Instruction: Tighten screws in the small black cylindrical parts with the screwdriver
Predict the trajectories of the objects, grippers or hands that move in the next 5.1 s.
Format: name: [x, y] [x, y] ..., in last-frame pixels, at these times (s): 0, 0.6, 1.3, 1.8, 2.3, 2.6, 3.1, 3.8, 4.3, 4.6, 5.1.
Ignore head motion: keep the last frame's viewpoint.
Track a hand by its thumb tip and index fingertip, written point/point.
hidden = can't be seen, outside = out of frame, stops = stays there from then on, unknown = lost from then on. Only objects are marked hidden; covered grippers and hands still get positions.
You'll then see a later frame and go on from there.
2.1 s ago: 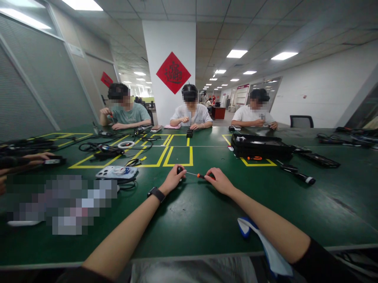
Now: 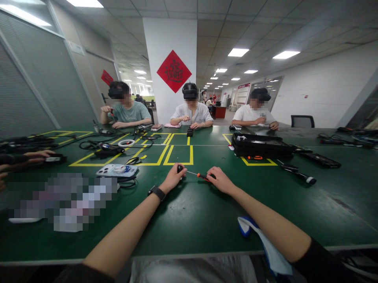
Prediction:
right hand: [208, 177]/[208, 178] [208, 177]/[207, 176] [206, 177]/[205, 175] [207, 179]/[206, 176] [206, 177]/[204, 177] [205, 179]/[203, 176] [205, 180]/[205, 175] [206, 181]/[206, 176] [209, 179]/[208, 177] [208, 179]/[208, 177] [211, 178]/[208, 170]

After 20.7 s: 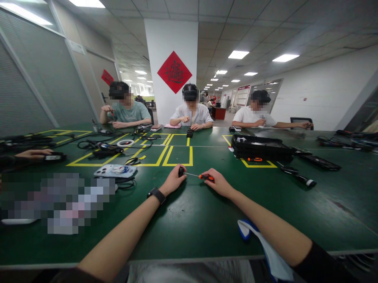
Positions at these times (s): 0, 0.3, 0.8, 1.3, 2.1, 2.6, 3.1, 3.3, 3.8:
small black cylindrical part with white band: [181, 171] [180, 171] [180, 171] [180, 171] [177, 170] [192, 178] [218, 163] [242, 171] [295, 180]
right hand: [205, 182]/[201, 176] [202, 180]/[200, 179] [203, 182]/[202, 178] [205, 182]/[204, 178] [206, 180]/[206, 178] [198, 189]/[191, 185] [219, 167]/[220, 163] [243, 174]/[243, 171] [295, 183]/[298, 178]

